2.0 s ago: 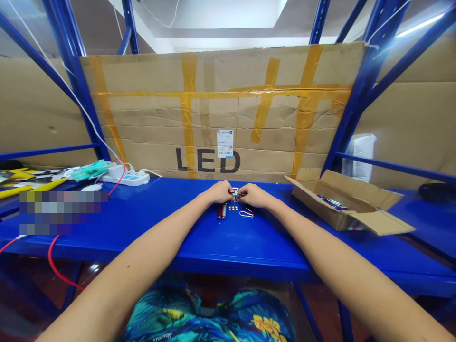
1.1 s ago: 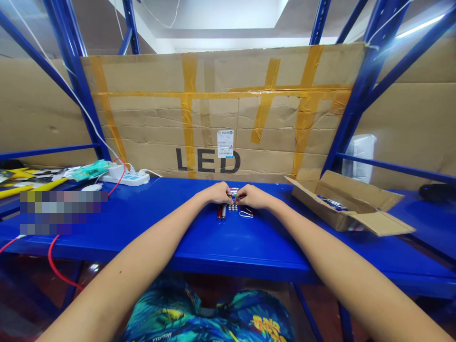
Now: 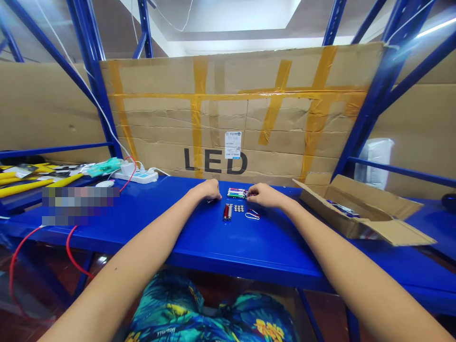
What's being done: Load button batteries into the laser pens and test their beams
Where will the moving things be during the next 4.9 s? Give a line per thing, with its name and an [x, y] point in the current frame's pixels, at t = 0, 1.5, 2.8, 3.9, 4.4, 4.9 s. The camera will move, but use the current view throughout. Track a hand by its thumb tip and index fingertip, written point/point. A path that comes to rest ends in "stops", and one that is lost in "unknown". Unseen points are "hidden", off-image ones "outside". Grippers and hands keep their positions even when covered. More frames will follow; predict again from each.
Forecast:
red laser pen body: [209, 200] [221, 211] stops
red carabiner with chain: [253, 194] [252, 196] [248, 191] [249, 184] [251, 190] [259, 206]
left hand: [221, 200]/[218, 198] [222, 208]/[224, 205] [247, 193]/[247, 191] [242, 182]/[242, 182] [236, 180]/[238, 178] [220, 198]/[222, 199]
right hand: [249, 199]/[248, 200] [249, 201]/[249, 203] [247, 194]/[245, 184] [246, 183]/[247, 186] [249, 191]/[248, 191] [264, 209]/[265, 209]

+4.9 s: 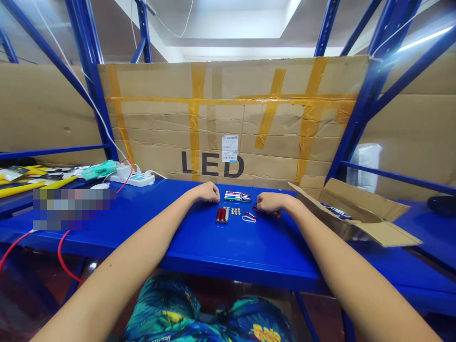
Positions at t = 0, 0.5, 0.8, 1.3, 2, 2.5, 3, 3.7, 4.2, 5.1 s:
left hand: [217, 201]/[219, 202] [218, 206]/[219, 207] [219, 206]/[220, 208] [217, 197]/[217, 199] [225, 194]/[227, 195] [228, 200]/[227, 199] [230, 196]/[229, 196] [233, 194]/[231, 197] [235, 192]/[234, 196] [233, 193]/[230, 201]
right hand: [260, 212]/[261, 211] [256, 211]/[260, 211] [256, 211]/[260, 210] [258, 208]/[254, 209] [251, 199]/[247, 201] [244, 202]/[242, 204] [245, 196]/[243, 198] [240, 195]/[240, 195] [238, 194]/[237, 195] [240, 194]/[236, 195]

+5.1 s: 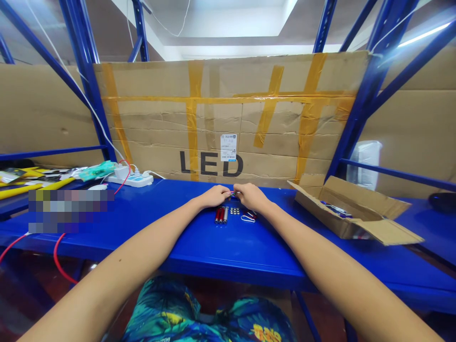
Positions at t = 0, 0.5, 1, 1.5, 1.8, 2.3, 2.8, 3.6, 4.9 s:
green laser pen body: [232, 194] [228, 195] [224, 193] [226, 193] [227, 193] [229, 195] [230, 196] hidden [212, 214]
left hand: [232, 193]/[229, 201] [228, 201]/[231, 201] [224, 199]/[226, 199] [229, 200]/[226, 201] [231, 199]/[227, 201] [233, 202]/[232, 202] [233, 206]/[232, 205] [214, 200]/[211, 198] [214, 210]/[216, 207]
right hand: [239, 194]/[235, 195] [241, 199]/[239, 199] [244, 195]/[243, 197] [239, 190]/[239, 193] [238, 193]/[238, 194] [240, 195]/[240, 197] [241, 197]/[241, 199] [245, 192]/[245, 195] [245, 197]/[245, 198]

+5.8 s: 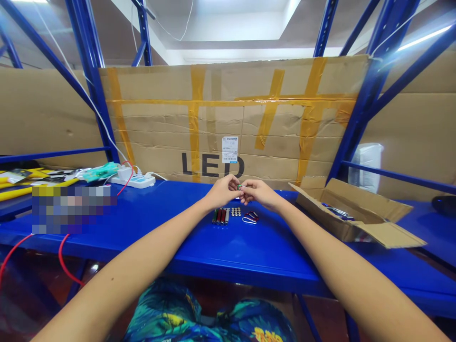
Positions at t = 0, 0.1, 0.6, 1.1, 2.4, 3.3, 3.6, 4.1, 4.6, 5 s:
green carabiner with chain: [245, 196] [244, 194] [245, 186] [246, 197] [260, 210] [260, 211] [260, 211] [259, 212] stops
left hand: [242, 194]/[239, 186] [241, 192]/[238, 185] [237, 183]/[238, 183] [233, 181]/[229, 183] [215, 206]/[216, 207] [219, 205]/[220, 208] [219, 204]/[220, 207] [218, 201]/[218, 204] [222, 195]/[223, 197] [235, 197]/[235, 199]
right hand: [237, 188]/[242, 192] [238, 187]/[241, 191] [241, 184]/[244, 183] [241, 194]/[241, 194] [258, 209]/[263, 210] [254, 198]/[255, 200] [257, 199]/[257, 200] [261, 210]/[257, 210] [260, 209]/[258, 211] [255, 198]/[254, 200]

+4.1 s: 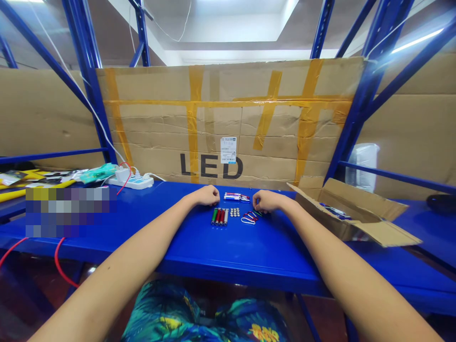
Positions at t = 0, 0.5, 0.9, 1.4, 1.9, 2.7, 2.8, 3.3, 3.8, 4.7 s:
blue laser pen body: [232, 198] [232, 198] [235, 198] [236, 198] [236, 197] [238, 188] [238, 188] [235, 189] [233, 190] [223, 192]
blue carabiner with chain: [245, 200] [245, 200] [248, 199] [246, 199] [245, 198] [245, 191] [245, 191] hidden hidden [243, 192]
left hand: [217, 202]/[217, 204] [220, 195]/[222, 197] [234, 198]/[233, 199] [236, 199]/[234, 199] [234, 202]/[233, 201] [239, 191]/[238, 193] [238, 191]/[238, 193] [238, 188]/[234, 193] [237, 191]/[231, 195] [224, 190]/[223, 196]
right hand: [260, 210]/[255, 211] [258, 209]/[256, 211] [253, 199]/[252, 200] [250, 198]/[248, 200] [249, 199]/[246, 201] [244, 191]/[246, 197] [244, 189]/[245, 196] [242, 187]/[236, 190] [239, 188]/[233, 191] [244, 188]/[239, 190]

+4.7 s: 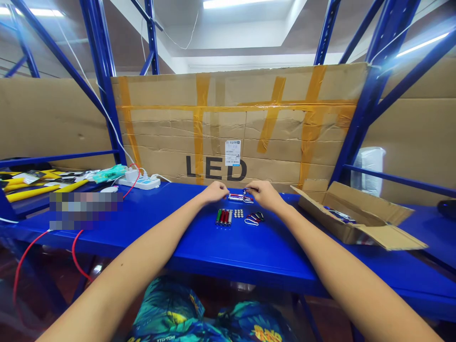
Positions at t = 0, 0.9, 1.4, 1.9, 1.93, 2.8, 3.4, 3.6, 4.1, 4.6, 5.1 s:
blue laser pen body: [228, 194] [232, 202] [208, 206] [207, 209] [207, 209] [214, 216] stops
blue carabiner with chain: [247, 194] [251, 197] [250, 198] [250, 198] [250, 198] [250, 199] [247, 193] [247, 193] [246, 189] [244, 196] [264, 210]
left hand: [229, 192]/[227, 197] [230, 204]/[233, 205] [217, 205]/[215, 202] [214, 206]/[213, 203] [214, 206]/[213, 203] [218, 211]/[218, 207] [243, 194]/[239, 191] [239, 191]/[239, 188] [240, 188]/[242, 187] [241, 189]/[244, 189] [218, 193]/[222, 191]
right hand: [248, 190]/[243, 191] [250, 196]/[247, 199] [249, 198]/[247, 200] [248, 198]/[247, 202] [248, 198]/[247, 202] [248, 199]/[247, 203] [241, 193]/[245, 191] [241, 190]/[247, 188] [242, 190]/[247, 189] [241, 195]/[241, 193] [266, 208]/[260, 210]

